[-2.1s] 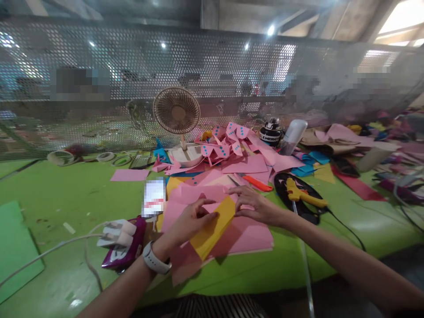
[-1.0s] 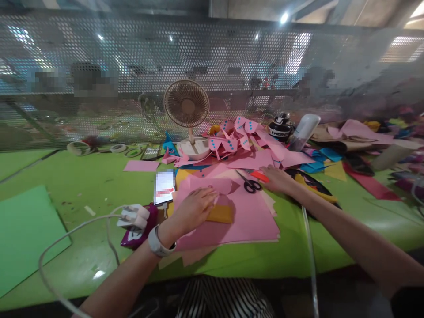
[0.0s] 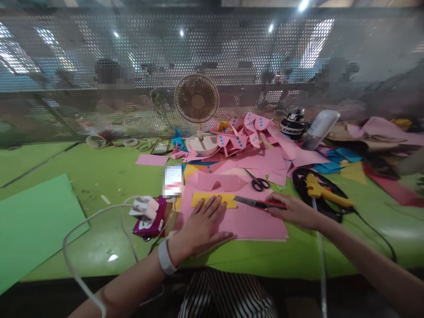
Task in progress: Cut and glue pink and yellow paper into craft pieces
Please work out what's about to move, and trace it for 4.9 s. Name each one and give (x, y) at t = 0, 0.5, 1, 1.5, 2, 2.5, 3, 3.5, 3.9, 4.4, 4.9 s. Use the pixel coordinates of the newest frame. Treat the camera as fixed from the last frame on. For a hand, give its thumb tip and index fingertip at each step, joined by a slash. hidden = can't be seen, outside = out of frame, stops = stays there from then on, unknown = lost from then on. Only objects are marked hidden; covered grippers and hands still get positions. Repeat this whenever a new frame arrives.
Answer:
folded yellow paper: (215, 200) (215, 199) (215, 198) (215, 197) (214, 198) (214, 198) (218, 201) (222, 201) stops
orange utility knife: (262, 204) (261, 206) (259, 207) (258, 207) (257, 209) (255, 211) (258, 210) (259, 210) (256, 210) (253, 212) (251, 212)
right hand: (267, 209)/(264, 207) (268, 212)/(260, 202) (264, 215)/(256, 202) (263, 215)/(254, 203) (261, 218)/(255, 205) (257, 220)/(251, 207) (261, 218)/(254, 205) (262, 219)/(255, 206) (258, 219)/(251, 207) (255, 221)/(249, 208) (253, 220)/(246, 208)

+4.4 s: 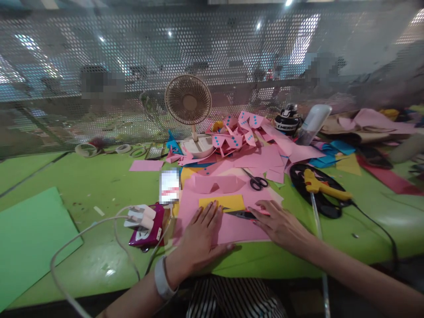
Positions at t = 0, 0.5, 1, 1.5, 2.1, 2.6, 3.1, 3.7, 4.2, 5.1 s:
folded yellow paper: (222, 203) (222, 203) (227, 199) (229, 196) (228, 198) hidden hidden (232, 199) stops
orange utility knife: (254, 215) (251, 214) (254, 207) (255, 206) (254, 207) (253, 209) (252, 212) (251, 213) (250, 212) (244, 214)
right hand: (256, 222)/(249, 209) (254, 222)/(246, 209) (258, 213)/(250, 202) (257, 211)/(250, 199) (258, 213)/(250, 202) (256, 215)/(248, 207) (256, 218)/(246, 209) (256, 219)/(246, 210) (251, 219)/(242, 209) (247, 223)/(238, 211)

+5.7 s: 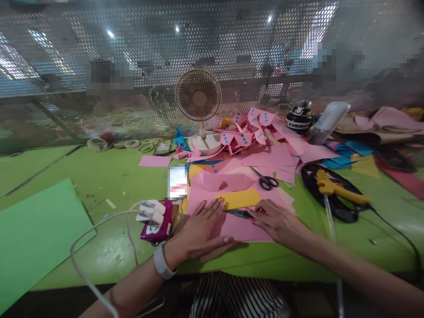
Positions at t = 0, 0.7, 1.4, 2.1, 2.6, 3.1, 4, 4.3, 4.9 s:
thin yellow paper strip: hidden hidden hidden hidden hidden hidden (238, 191) (238, 191) (247, 203)
orange utility knife: (252, 215) (249, 215) (247, 218) (257, 212) (259, 213) (280, 177) (267, 166) stops
left hand: (228, 241)/(226, 204) (226, 239)/(223, 204) (224, 236)/(224, 204) (226, 229)/(226, 202) (242, 203)/(243, 203) (234, 193)/(235, 194) (227, 189)/(230, 182) (225, 190)/(229, 182) (253, 206)/(252, 210)
right hand: (255, 222)/(246, 211) (254, 222)/(244, 211) (251, 225)/(241, 214) (268, 220)/(255, 208) (273, 223)/(260, 211) (287, 182)/(278, 174) (249, 195)/(252, 201) (252, 191)/(252, 196) (252, 203)/(250, 204)

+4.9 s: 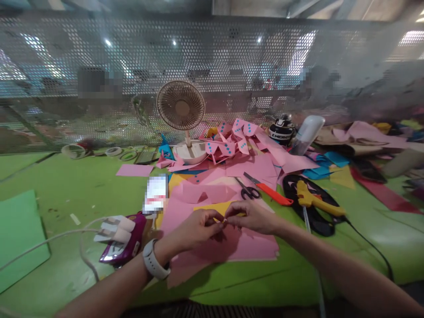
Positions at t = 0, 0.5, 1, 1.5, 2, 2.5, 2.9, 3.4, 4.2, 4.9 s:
thin yellow paper strip: (223, 220) (217, 205) (208, 204) (201, 217) (202, 211) (200, 211) (199, 211) (200, 213) (199, 213) (194, 224)
black-handled scissors: (247, 191) (245, 189) (247, 191) (241, 192) (235, 194) (232, 210) (235, 216) stops
left hand: (228, 224)/(229, 227) (216, 208)/(217, 208) (211, 204)/(213, 207) (210, 202)/(213, 206) (208, 199)/(209, 205) (205, 202)/(207, 206) (203, 203)/(205, 205) (205, 205)/(207, 204) (205, 205)/(207, 204) (208, 209)/(211, 216)
right hand: (228, 220)/(227, 220) (247, 194)/(250, 188) (253, 196)/(257, 197) (246, 199)/(249, 196) (233, 198)/(240, 201) (231, 219)/(238, 218) (233, 225)/(243, 224) (232, 233)/(240, 229) (232, 234)/(242, 228) (229, 227)/(241, 227)

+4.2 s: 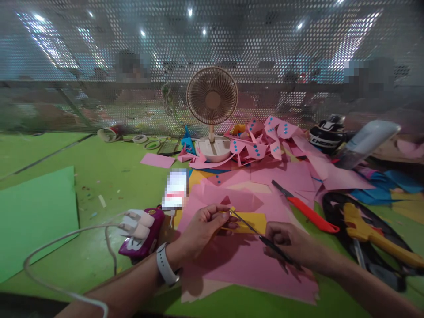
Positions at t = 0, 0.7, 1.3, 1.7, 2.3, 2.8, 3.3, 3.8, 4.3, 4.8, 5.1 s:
thin yellow paper strip: (223, 221) (216, 232) (215, 232) (217, 231) (217, 232) (216, 233) (215, 235) (214, 233) (213, 238) stops
black-handled scissors: (262, 238) (262, 235) (265, 228) (262, 236) (261, 236) (261, 235) (261, 238) stops
left hand: (232, 214)/(232, 211) (234, 218)/(236, 227) (230, 212)/(232, 216) (232, 216)/(234, 221) (232, 217)/(235, 223) (232, 216)/(237, 222) (233, 219)/(239, 227) (231, 213)/(233, 218) stops
right hand: (261, 255)/(272, 249) (258, 246)/(271, 246) (265, 235)/(274, 242) (261, 247)/(270, 248) (260, 251)/(271, 249) (258, 251)/(271, 247) (258, 249)/(270, 249) (263, 247)/(271, 249) (258, 253)/(269, 250) stops

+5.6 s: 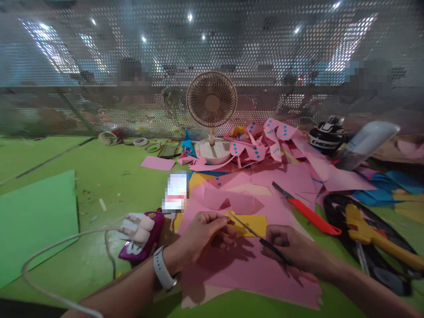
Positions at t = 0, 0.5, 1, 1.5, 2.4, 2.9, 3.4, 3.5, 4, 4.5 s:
right hand: (258, 254)/(272, 251) (257, 252)/(269, 252) (257, 252)/(270, 253) (263, 242)/(271, 249) (257, 255)/(269, 255) (256, 256)/(270, 254) (257, 253)/(270, 252) stops

